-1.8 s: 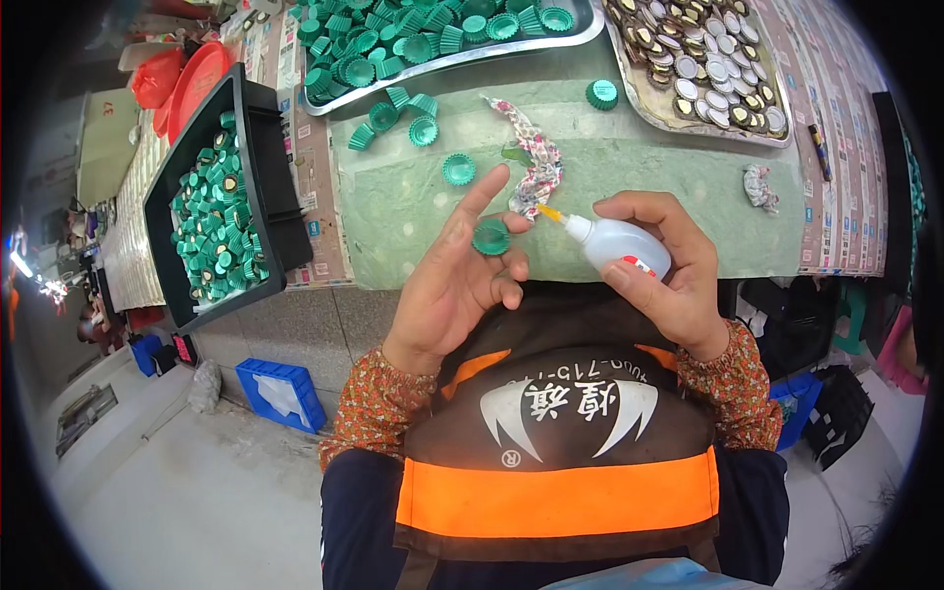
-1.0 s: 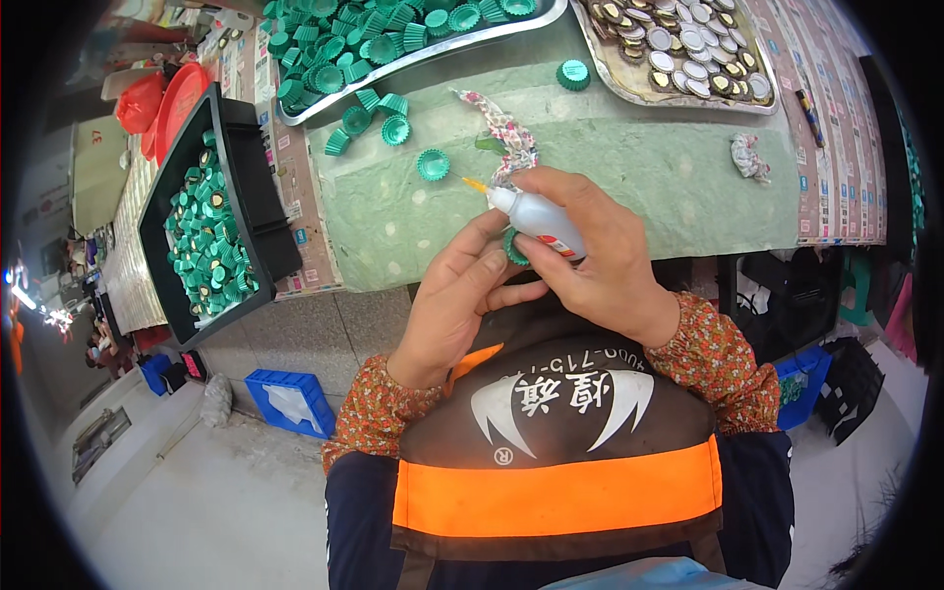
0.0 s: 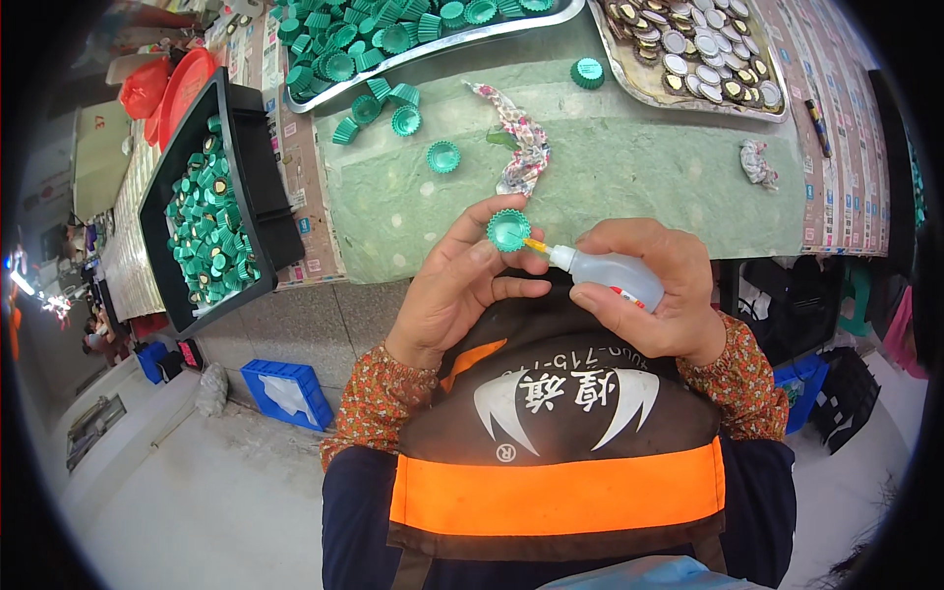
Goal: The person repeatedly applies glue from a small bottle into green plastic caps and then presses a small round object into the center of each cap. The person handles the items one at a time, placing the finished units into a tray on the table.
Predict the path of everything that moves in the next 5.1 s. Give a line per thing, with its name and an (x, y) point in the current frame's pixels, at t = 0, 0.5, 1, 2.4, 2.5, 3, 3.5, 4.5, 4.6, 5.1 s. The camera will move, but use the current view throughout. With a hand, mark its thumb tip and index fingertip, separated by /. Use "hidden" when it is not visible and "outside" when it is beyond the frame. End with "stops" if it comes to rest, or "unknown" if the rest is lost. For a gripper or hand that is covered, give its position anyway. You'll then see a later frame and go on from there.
white glue bottle with yellow nozzle: (609, 276) (597, 283) (594, 285) (615, 201) (604, 192) (609, 182) stops
green fluted plastic cap: (509, 230) (515, 236) (516, 242) (459, 219) (458, 218) (470, 221) (478, 220) (509, 231) (512, 230) (519, 242)
round brown insert with gold heart: hidden hidden hidden hidden hidden hidden (673, 167) (673, 185) (673, 184) (536, 248)
left hand: (491, 242)/(518, 199) (500, 251)/(519, 201) (497, 253)/(523, 212) (457, 242)/(448, 191) (454, 243)/(445, 192) (463, 244)/(459, 191) (467, 240)/(470, 193) (486, 243)/(510, 203) (489, 242)/(514, 200) (508, 255)/(521, 208)
right hand: (584, 294)/(591, 247) (570, 293)/(575, 262) (575, 293)/(574, 263) (611, 195)/(610, 176) (600, 188)/(604, 167) (678, 68)/(689, 65) (692, 163)/(685, 156) (684, 198)/(683, 173) (683, 203)/(685, 172) (556, 273)/(542, 223)

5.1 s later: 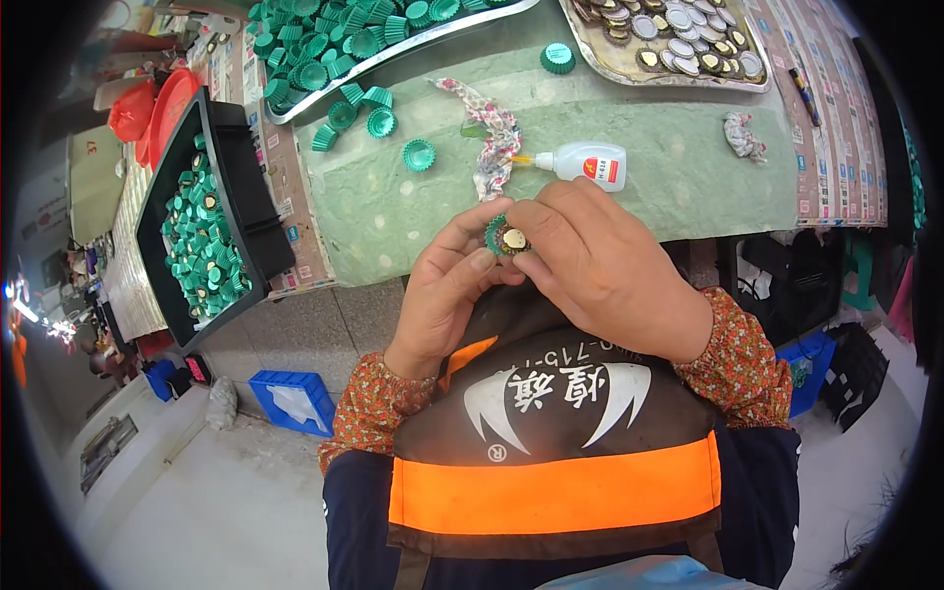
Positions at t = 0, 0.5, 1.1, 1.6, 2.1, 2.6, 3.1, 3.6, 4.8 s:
white glue bottle with yellow nozzle: (586, 165) (586, 165) (586, 165) (586, 165) (586, 165) (583, 166) (593, 170) (561, 182) (577, 277)
green fluted plastic cap: (500, 235) (506, 240) (510, 246) (510, 251) (501, 256) hidden hidden hidden hidden
green fluted plastic cap: (419, 155) (419, 155) (419, 155) (419, 155) (419, 155) (419, 155) (444, 178) (517, 220) (495, 230)
round brown insert with gold heart: (513, 239) (515, 243) (510, 254) (510, 259) (504, 264) hidden hidden hidden hidden
left hand: (488, 249)/(501, 200) (495, 253)/(509, 203) (511, 251)/(505, 219) (508, 261)/(497, 236) (508, 262)/(494, 241) (277, 205)/(294, 161) (446, 176)/(442, 160) (495, 225)/(521, 193) (489, 253)/(485, 199)
right hand: (537, 263)/(515, 213) (540, 268)/(518, 217) (528, 272)/(526, 231) (523, 267)/(531, 251) (517, 260)/(521, 249) (607, 192)/(594, 146) (580, 193)/(577, 144) (532, 209)/(533, 170) (553, 289)/(560, 260)

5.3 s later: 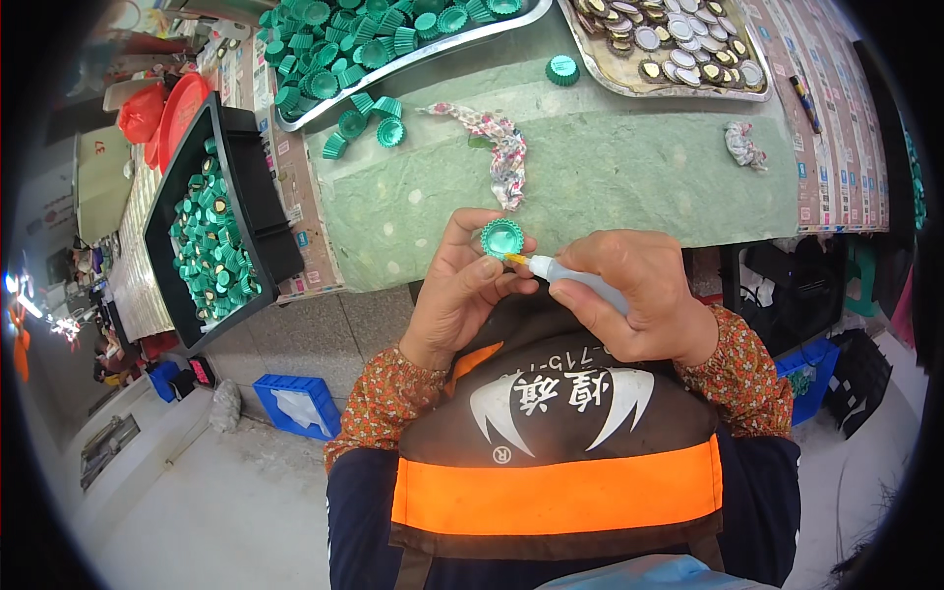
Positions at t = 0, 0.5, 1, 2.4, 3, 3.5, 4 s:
white glue bottle with yellow nozzle: (583, 283) (588, 266) (587, 181) stops
green fluted plastic cap: (501, 239) (487, 242) (466, 233) (480, 222) (476, 227) (491, 224) (503, 229)
round brown insert with gold heart: hidden hidden hidden hidden (644, 114) (651, 146) (590, 199)
left hand: (492, 259)/(492, 214) (493, 264)/(472, 221) (484, 259)/(446, 220) (475, 240)/(468, 198) (460, 240)/(474, 204) (469, 237)/(488, 200) (475, 237)/(505, 200)
right hand: (566, 289)/(572, 266) (569, 270)/(577, 241) (583, 174)/(585, 158) (660, 56)/(668, 52) (669, 125)/(665, 112) (666, 165)/(666, 132) (605, 221)/(600, 179)

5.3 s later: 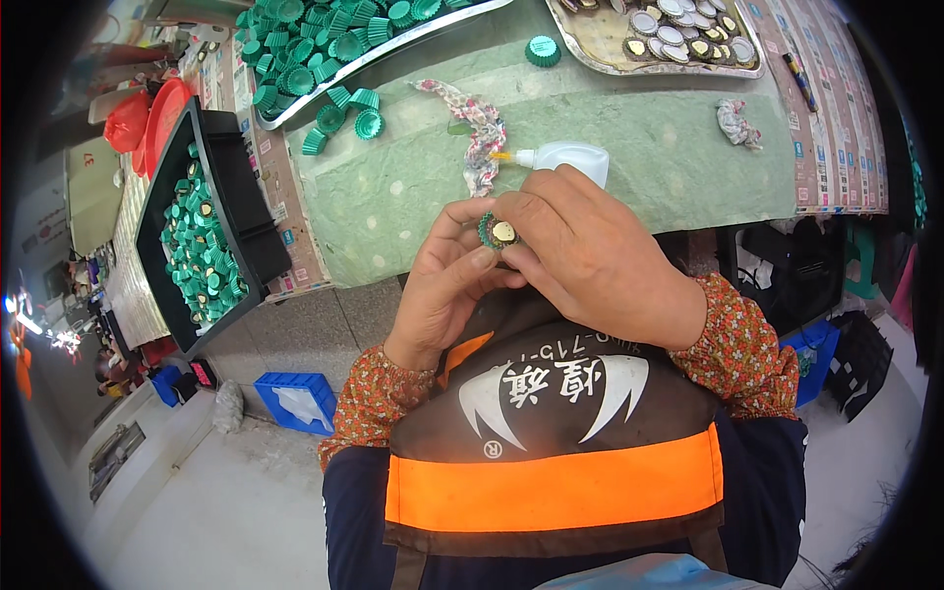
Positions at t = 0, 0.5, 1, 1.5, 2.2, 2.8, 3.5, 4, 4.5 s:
green fluted plastic cap: (493, 230) (497, 232) (499, 235) (500, 238) (504, 238) (516, 236) (498, 229) stops
right hand: (522, 258)/(509, 213) (524, 255)/(512, 213) (530, 255)/(510, 212) (531, 262)/(512, 221) (527, 258)/(528, 232) (531, 252)/(529, 227) (520, 251)/(515, 203) (521, 256)/(503, 200) (521, 254)/(500, 210)

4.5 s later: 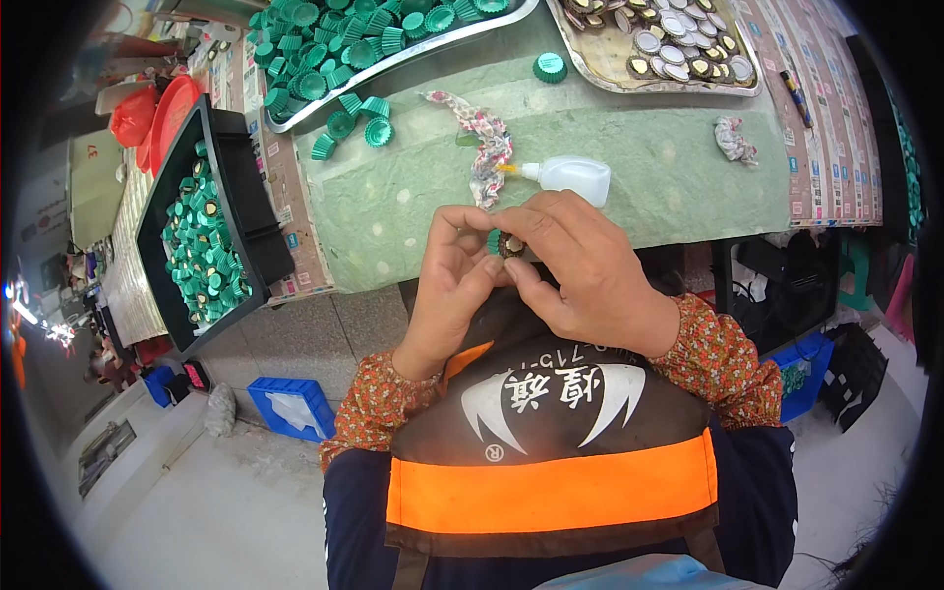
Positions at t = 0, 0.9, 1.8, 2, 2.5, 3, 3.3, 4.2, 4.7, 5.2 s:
green fluted plastic cap: (497, 242) (486, 229) (473, 229) (482, 229) (486, 229) (493, 233) (492, 239) (497, 244) (498, 248) (501, 251)
round brown insert with gold heart: (512, 243) (631, 169) (655, 168) (652, 166) (652, 166) (523, 238) (509, 242) (505, 246) (498, 255) (499, 260)
left hand: (496, 258)/(487, 216) (476, 244)/(482, 199) (446, 230)/(487, 200) (460, 234)/(488, 199) (469, 242)/(491, 199) (482, 249)/(496, 200) (478, 250)/(497, 208) (487, 251)/(509, 212) (495, 251)/(492, 225) (497, 257)/(490, 235)
right hand: (524, 264)/(506, 220) (640, 180)/(641, 161) (667, 184)/(667, 154) (664, 185)/(668, 154) (660, 187)/(661, 154) (542, 259)/(528, 213) (529, 266)/(514, 220) (528, 272)/(519, 236) (517, 274)/(518, 237) (512, 267)/(526, 251)

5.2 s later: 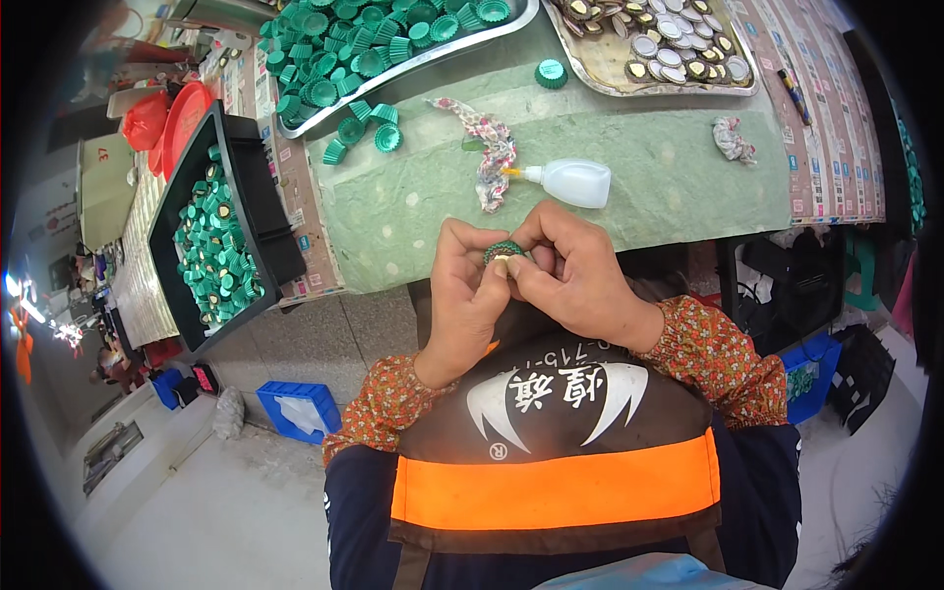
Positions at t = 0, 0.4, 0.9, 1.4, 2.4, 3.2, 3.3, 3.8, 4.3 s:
white glue bottle with yellow nozzle: (572, 181) (572, 181) (555, 182) (566, 182) (579, 230) (563, 273) (563, 274) (566, 274) (586, 222)
green fluted plastic cap: (504, 252) (338, 220) hidden hidden hidden hidden hidden hidden hidden
green fluted plastic cap: (333, 152) (333, 152) (328, 151) (446, 184) (473, 221) (489, 229) (488, 231) (493, 233) (473, 234)
left hand: (501, 258)/(494, 236) (319, 237)/(324, 208) (349, 143)/(331, 129) (452, 181)/(440, 161) (440, 218)/(493, 190) (463, 236)/(494, 200) (465, 237)/(495, 202) (463, 236)/(500, 210) (455, 239)/(468, 223)
right hand: (515, 267)/(529, 252) (531, 259)/(530, 249) (582, 210)/(557, 158) (552, 211)/(548, 163) (565, 252)/(556, 199) (542, 286)/(549, 256) (541, 289)/(548, 259) (543, 287)/(550, 256) (568, 228)/(577, 202)

